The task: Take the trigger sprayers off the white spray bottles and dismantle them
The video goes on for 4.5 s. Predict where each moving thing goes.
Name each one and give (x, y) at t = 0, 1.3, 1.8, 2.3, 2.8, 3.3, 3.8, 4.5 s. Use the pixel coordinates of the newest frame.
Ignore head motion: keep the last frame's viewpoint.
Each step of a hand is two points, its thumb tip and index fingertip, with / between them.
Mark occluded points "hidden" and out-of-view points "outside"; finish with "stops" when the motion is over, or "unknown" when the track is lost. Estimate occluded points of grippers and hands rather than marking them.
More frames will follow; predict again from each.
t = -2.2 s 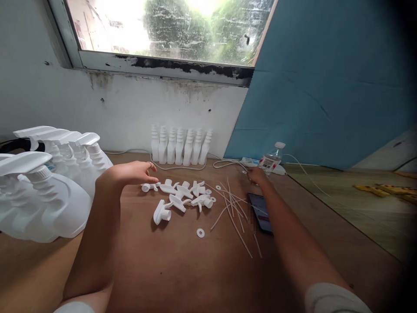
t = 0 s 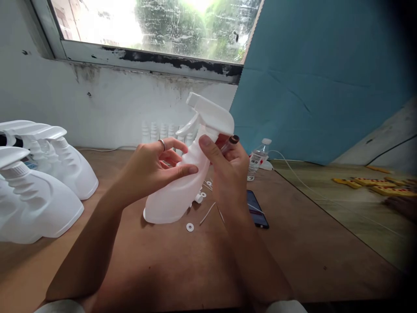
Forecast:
clear-handled screwdriver: (227, 146) (233, 139) (270, 145) (300, 144) (306, 146) (317, 150) (311, 145) (210, 160)
white plastic bottle: (176, 187) (171, 195) (144, 172) (132, 156) (151, 144) (199, 151) (200, 148) hidden
white trigger sprayer head: (210, 116) (220, 125) (369, 112) (397, 94) (404, 88) outside (409, 89) (189, 137)
thin white dip tube: hidden hidden (238, 123) (270, 146) (264, 154) (282, 155) (279, 152) (222, 187)
left hand: (196, 170)/(186, 155) (193, 184)/(194, 171) (160, 151)/(158, 143) (133, 145)/(123, 141) (156, 147)/(147, 143) (204, 158)/(197, 152) (207, 158)/(197, 150) (197, 150)/(196, 126)
right hand: (201, 135)/(204, 137) (199, 146)/(203, 143) (346, 108)/(321, 96) (374, 112)/(351, 92) (349, 113)/(339, 97) (385, 114)/(361, 109) (363, 111)/(334, 114) (199, 146)/(195, 154)

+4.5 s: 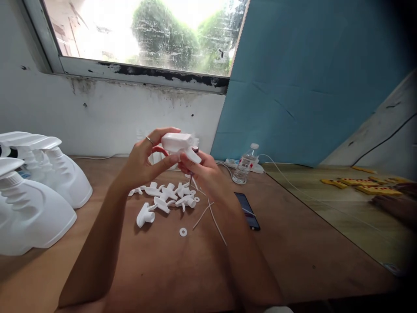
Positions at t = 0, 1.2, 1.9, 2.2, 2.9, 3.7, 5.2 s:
clear-handled screwdriver: (193, 165) (217, 154) (229, 174) (232, 151) (189, 170) (190, 164) (199, 171)
white trigger sprayer head: hidden hidden (127, 131) (138, 151) (141, 156) (137, 158) (146, 181)
thin white dip tube: (203, 190) (196, 176) hidden hidden hidden hidden hidden
small white ring gasket: hidden hidden (138, 131) (151, 149) (166, 157) (156, 155) hidden
left hand: (180, 157)/(180, 135) (190, 145)/(179, 147) (134, 126)/(127, 127) (161, 136)/(153, 142) (171, 145)/(159, 147) (166, 144)/(155, 145) (157, 186)/(152, 179)
right hand: (181, 154)/(180, 160) (189, 147)/(213, 168) (216, 152)/(219, 162) (243, 129)/(223, 143) (180, 157)/(190, 175) (194, 150)/(199, 168) (192, 167)/(198, 172)

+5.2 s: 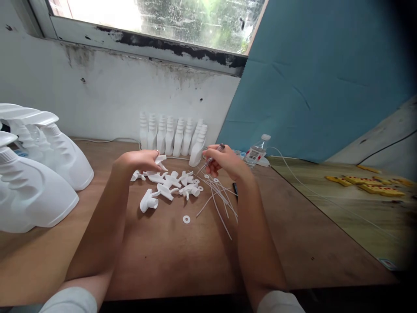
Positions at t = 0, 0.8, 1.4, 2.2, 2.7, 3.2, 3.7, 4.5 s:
clear-handled screwdriver: (210, 159) (213, 159) (214, 156) (244, 138) (241, 132) (232, 135) (232, 144) (295, 143)
white trigger sprayer head: (156, 165) (144, 186) stops
white plastic bottle: (70, 161) (70, 161) (92, 157) (187, 177) (184, 182) (184, 185) (178, 187) (182, 144)
white trigger sprayer head: (42, 119) (68, 116) (82, 114) (220, 112) (221, 103) (222, 111) (250, 98) (305, 102)
thin white dip tube: hidden hidden hidden hidden hidden hidden (225, 129) (265, 158)
left hand: (163, 172)/(157, 165) (98, 104)/(77, 91) (91, 116)/(86, 103) (208, 156)/(198, 122) (203, 174)/(202, 166) (203, 173)/(199, 169) (202, 169)/(206, 159) (185, 140)/(181, 132)
right hand: (203, 154)/(209, 160) (201, 151)/(211, 161) (200, 147)/(209, 164) (210, 126)/(218, 128) (215, 129)/(213, 123) (205, 133)/(202, 131) (237, 113)/(223, 117) (316, 105)/(290, 123)

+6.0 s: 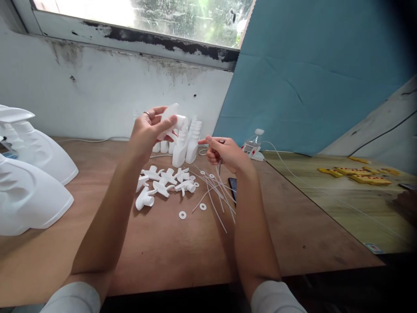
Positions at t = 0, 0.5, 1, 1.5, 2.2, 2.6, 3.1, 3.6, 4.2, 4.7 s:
clear-handled screwdriver: (220, 155) (237, 140) (201, 141) (197, 143) (179, 156) (172, 152) (189, 150) (194, 144) (188, 137) (227, 139)
white trigger sprayer head: (169, 120) (142, 124) (153, 132) (154, 132) (151, 128) (138, 131) (145, 137) (148, 138) (155, 136) (159, 153)
small white ring gasket: hidden (152, 120) (161, 132) (162, 131) (160, 126) (142, 127) (148, 134) (150, 135) (154, 130) (197, 143)
left hand: (176, 118)/(171, 111) (152, 105)/(146, 117) (166, 119)/(159, 126) (165, 118)/(161, 124) (159, 113)/(151, 122) (145, 113)/(134, 126) (158, 121)/(148, 128) (169, 124)/(157, 131) (169, 123)/(161, 134) (171, 154)/(160, 153)
right hand: (202, 134)/(199, 145) (241, 114)/(228, 129) (209, 113)/(195, 139) (187, 137)/(189, 138) (176, 151)/(170, 158) (168, 154)/(165, 159) (181, 152)/(183, 157) (190, 144)/(199, 149) (187, 133)/(191, 139) (218, 135)/(224, 142)

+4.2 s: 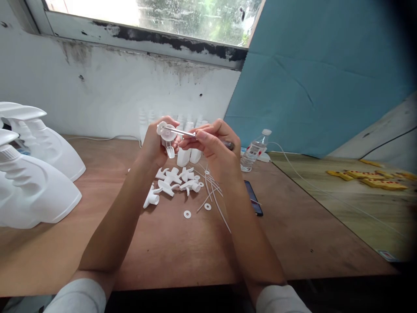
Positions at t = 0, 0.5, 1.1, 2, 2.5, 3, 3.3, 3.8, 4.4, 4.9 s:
clear-handled screwdriver: (199, 136) (236, 139) (235, 142) (236, 141) (236, 141) (212, 148) (251, 134) (261, 136) (261, 131) (275, 133)
white trigger sprayer head: (167, 135) (166, 152) (159, 175) (162, 176) stops
small white ring gasket: (164, 129) (206, 142) hidden hidden hidden hidden hidden hidden hidden hidden
white plastic bottle: (47, 188) (47, 188) (47, 188) (47, 188) (89, 189) (166, 191) (185, 176) (191, 168) (192, 173) (155, 196)
white trigger sprayer head: (7, 137) (7, 137) (7, 137) hidden hidden (165, 126) (227, 99) (249, 91) (269, 87) hidden
left hand: (178, 122)/(170, 133) (177, 153)/(167, 152) (166, 178)/(168, 173) unknown
right hand: (198, 132)/(201, 139) (227, 135)/(234, 141) (228, 139)/(234, 145) (228, 137)/(233, 144) (228, 131)/(230, 143) (183, 159)/(187, 142) (212, 124)/(218, 120) (233, 138)/(220, 124) (244, 117)/(228, 119) (358, 113)/(360, 97)

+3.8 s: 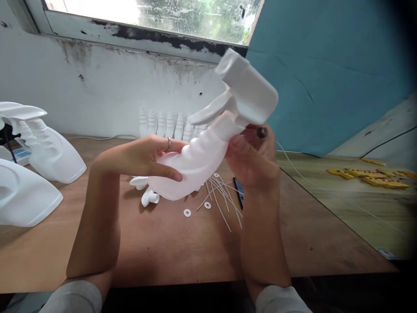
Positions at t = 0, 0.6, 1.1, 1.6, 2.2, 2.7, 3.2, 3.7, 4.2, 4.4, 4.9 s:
clear-handled screwdriver: (258, 134) (259, 129) (273, 130) (309, 122) (294, 128) (290, 138) (234, 140) (243, 140) (248, 151) (255, 136) (216, 143)
white plastic bottle: (189, 165) (190, 170) (153, 193) (157, 130) (175, 145) stops
white trigger sprayer head: (244, 89) (263, 84) hidden hidden hidden hidden (196, 126) (161, 99) (153, 113) (163, 125) (168, 134)
thin white dip tube: hidden hidden (280, 155) (264, 138) (249, 152) (244, 174) (225, 183) (228, 180) hidden hidden hidden
left hand: (182, 181)/(198, 158) (185, 171)/(193, 163) (168, 169)/(177, 179) (161, 132)/(156, 127) (173, 153)/(171, 143) (174, 141)/(169, 133) (210, 128)/(205, 123) (179, 99)/(167, 90) (149, 86)/(151, 109) (168, 103)/(168, 118) (174, 120)/(169, 127)
right hand: (231, 135)/(218, 122) (242, 115)/(226, 117) (355, 110)/(356, 94) (391, 86)/(346, 83) (352, 94)/(332, 108) (312, 91)/(297, 125) (206, 128)/(205, 143) (222, 119)/(218, 123) (232, 135)/(233, 136) (286, 96)/(245, 118) (208, 119)/(206, 141)

